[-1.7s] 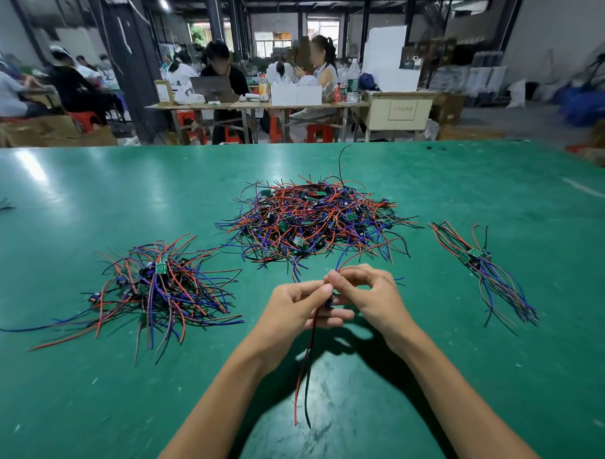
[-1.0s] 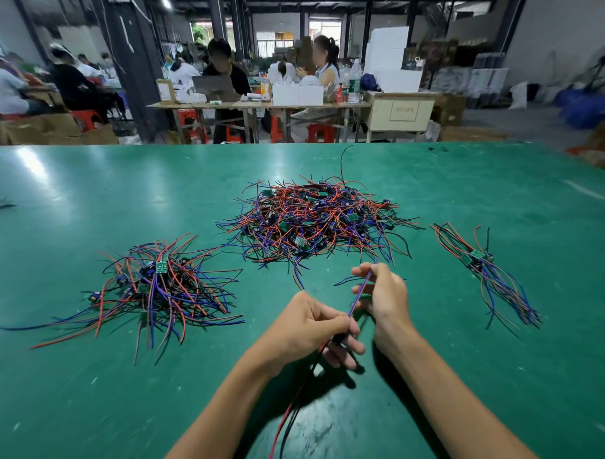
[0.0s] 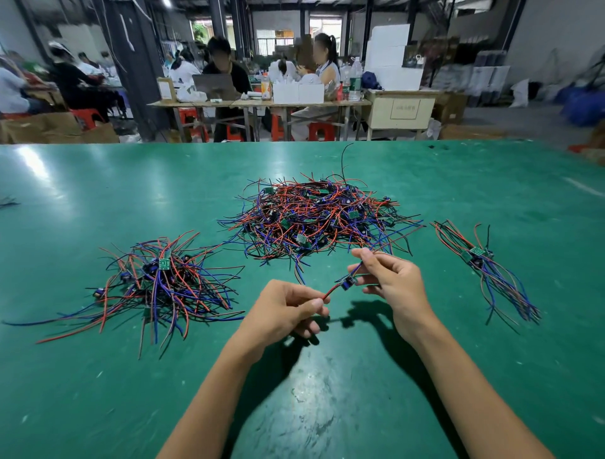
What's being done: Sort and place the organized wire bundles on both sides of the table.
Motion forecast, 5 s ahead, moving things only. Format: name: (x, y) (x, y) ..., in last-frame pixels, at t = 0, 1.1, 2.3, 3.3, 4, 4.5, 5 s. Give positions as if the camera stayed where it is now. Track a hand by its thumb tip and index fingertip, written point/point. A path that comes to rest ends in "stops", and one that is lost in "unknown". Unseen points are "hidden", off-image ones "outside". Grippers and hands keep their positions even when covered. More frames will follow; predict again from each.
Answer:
small circuit board with red, black and blue wires: (347, 282) (415, 255) hidden hidden hidden hidden hidden
small circuit board with red, black and blue wires: hidden hidden hidden hidden (301, 271) (327, 272) (325, 272)
left hand: (321, 302)/(327, 301) (345, 306)/(348, 309) (333, 294)/(335, 304) (302, 260)/(310, 261) (297, 277)/(288, 235) (322, 279)/(321, 257) (320, 285)/(329, 261)
right hand: (362, 249)/(351, 253) (430, 208)/(412, 215) (463, 245)/(472, 245) (296, 287)/(302, 276) (323, 254)/(323, 256) (399, 239)/(393, 240) (336, 257)/(328, 268)

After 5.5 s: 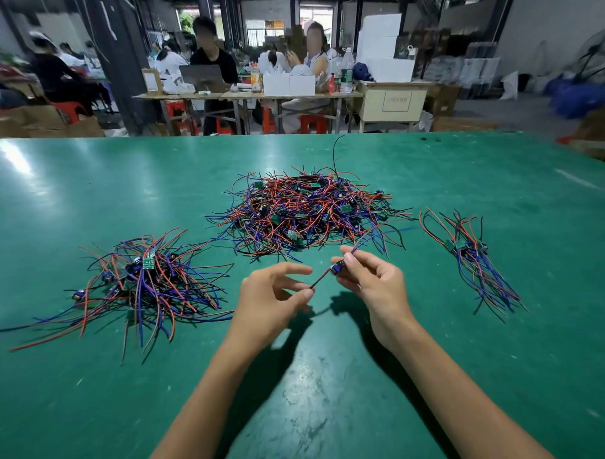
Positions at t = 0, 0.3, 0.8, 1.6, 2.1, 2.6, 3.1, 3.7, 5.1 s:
small circuit board with red, black and blue wires: (337, 268) (330, 289) (325, 295) (318, 302) (318, 304) (321, 302) (322, 312) (335, 341) (350, 272)
left hand: (310, 290)/(311, 271) (317, 280)/(324, 280) (326, 286)/(331, 282) (319, 286)/(328, 287) (320, 291)/(324, 290) (321, 286)/(328, 284) (325, 298)/(333, 304) (348, 325)/(348, 332) (307, 268)/(310, 260)
right hand: (344, 255)/(340, 249) (325, 271)/(315, 266) (319, 273)/(314, 273) (317, 274)/(305, 273) (317, 274)/(319, 282) (319, 271)/(307, 274) (329, 273)/(314, 279) (361, 263)/(360, 265) (347, 251)/(343, 249)

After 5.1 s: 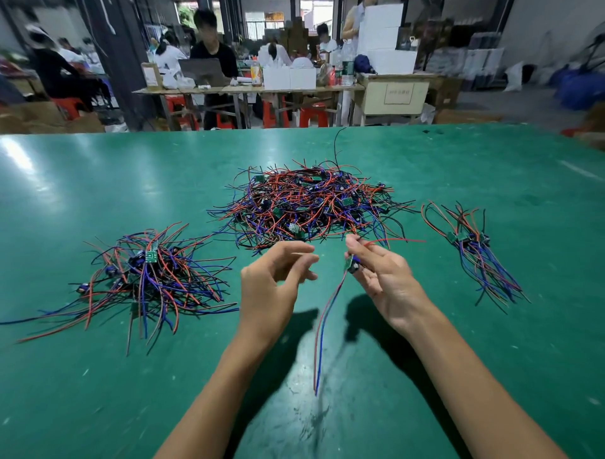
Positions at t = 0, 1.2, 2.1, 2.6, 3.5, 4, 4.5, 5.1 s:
small circuit board with red, black and blue wires: (352, 264) (320, 302) (330, 333) (315, 294) (354, 259) (352, 251) (365, 259) (435, 229)
left hand: (309, 260)/(312, 252) (327, 286)/(336, 280) (347, 317)/(348, 324) (322, 270)/(332, 283) (318, 289)/(321, 277) (315, 274)/(314, 271) (319, 269)/(327, 289) (313, 260)/(329, 282)
right hand: (349, 243)/(344, 241) (320, 262)/(304, 272) (370, 258)/(365, 257) (337, 251)/(326, 255) (377, 242)/(379, 237) (379, 232)/(379, 230) (383, 226)/(388, 227) (437, 201)/(421, 196)

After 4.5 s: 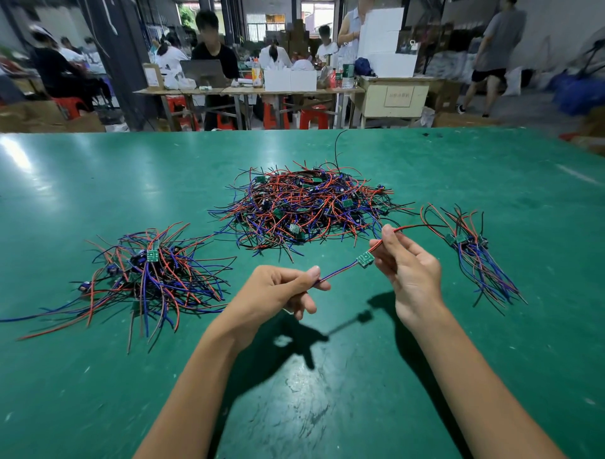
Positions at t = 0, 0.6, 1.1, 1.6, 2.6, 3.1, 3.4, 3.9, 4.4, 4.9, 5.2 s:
small circuit board with red, black and blue wires: (365, 259) (434, 231) hidden hidden hidden hidden hidden hidden hidden hidden hidden
small circuit board with red, black and blue wires: hidden hidden hidden hidden (336, 281) (335, 280) (349, 253) (357, 252) (337, 266) (336, 272) (339, 280)
green circuit board with curved red and black leads: hidden hidden hidden hidden (317, 272) (318, 273) (316, 264) (289, 262) stops
left hand: (320, 269)/(327, 289) (314, 260)/(329, 282) (306, 264)/(323, 281) (305, 265)/(321, 280) (319, 287)/(320, 277) (330, 293)/(325, 263) (320, 263)/(309, 251) (281, 256)/(272, 246) (338, 287)/(339, 284) (328, 283)/(331, 279) (338, 299)/(338, 291)
right hand: (383, 227)/(387, 229) (436, 203)/(420, 198) (396, 208)/(403, 208) (375, 225)/(378, 232) (335, 256)/(323, 275) (330, 261)/(324, 265) (355, 244)/(349, 234) (365, 245)/(348, 231) (351, 248)/(341, 235) (347, 258)/(354, 241) (348, 255)/(349, 243)

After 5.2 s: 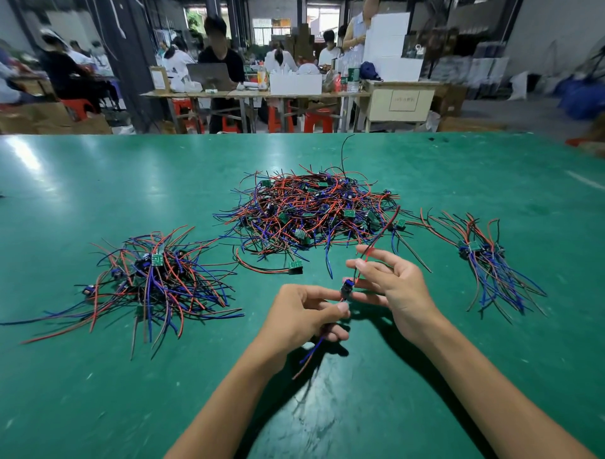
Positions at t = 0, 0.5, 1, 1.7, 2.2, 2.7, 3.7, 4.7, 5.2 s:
small circuit board with red, black and blue wires: (347, 288) (355, 276) (342, 303) (328, 307) (339, 304) (327, 304) (335, 323) (356, 266) (336, 295)
left hand: (345, 307)/(346, 298) (348, 307)/(348, 296) (345, 291)/(345, 278) (335, 288)/(338, 286) (337, 278)/(349, 285) (331, 289)/(339, 286) (350, 307)/(357, 306) (349, 286)/(345, 271) (337, 281)/(349, 277)
right hand: (356, 262)/(356, 250) (368, 254)/(369, 249) (340, 275)/(333, 271) (348, 265)/(349, 275) (350, 260)/(342, 263) (334, 277)/(319, 279) (380, 249)/(361, 249) (360, 247)/(348, 252) (338, 273)/(336, 281)

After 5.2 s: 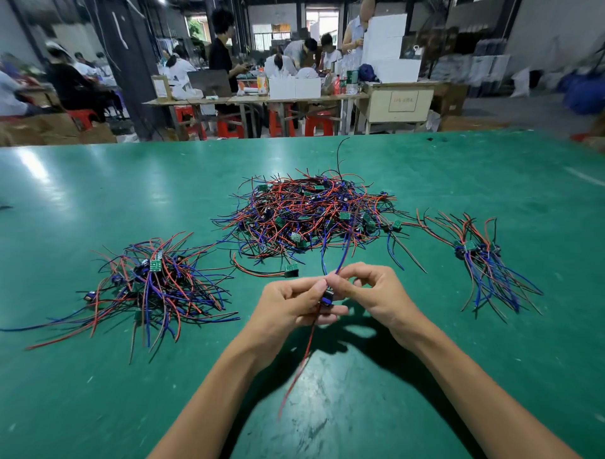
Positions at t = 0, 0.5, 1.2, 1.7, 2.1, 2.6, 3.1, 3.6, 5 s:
small circuit board with red, black and blue wires: (327, 297) (323, 309) (328, 337) (333, 285) (337, 278) (339, 272) (344, 275) (349, 268) hidden
left hand: (327, 283)/(341, 279) (323, 294)/(335, 303) (339, 321)/(344, 334) (317, 293)/(325, 295) (308, 285)/(308, 289) (313, 283)/(305, 294) (302, 292)/(310, 282) (304, 281)/(307, 277) (285, 283)/(293, 275)
right hand: (329, 275)/(327, 283) (323, 279)/(309, 287) (373, 270)/(368, 271) (348, 259)/(342, 260) (359, 257)/(354, 257) (363, 249)/(362, 261) (368, 252)/(364, 251) (374, 248)/(371, 248) (390, 256)/(388, 263)

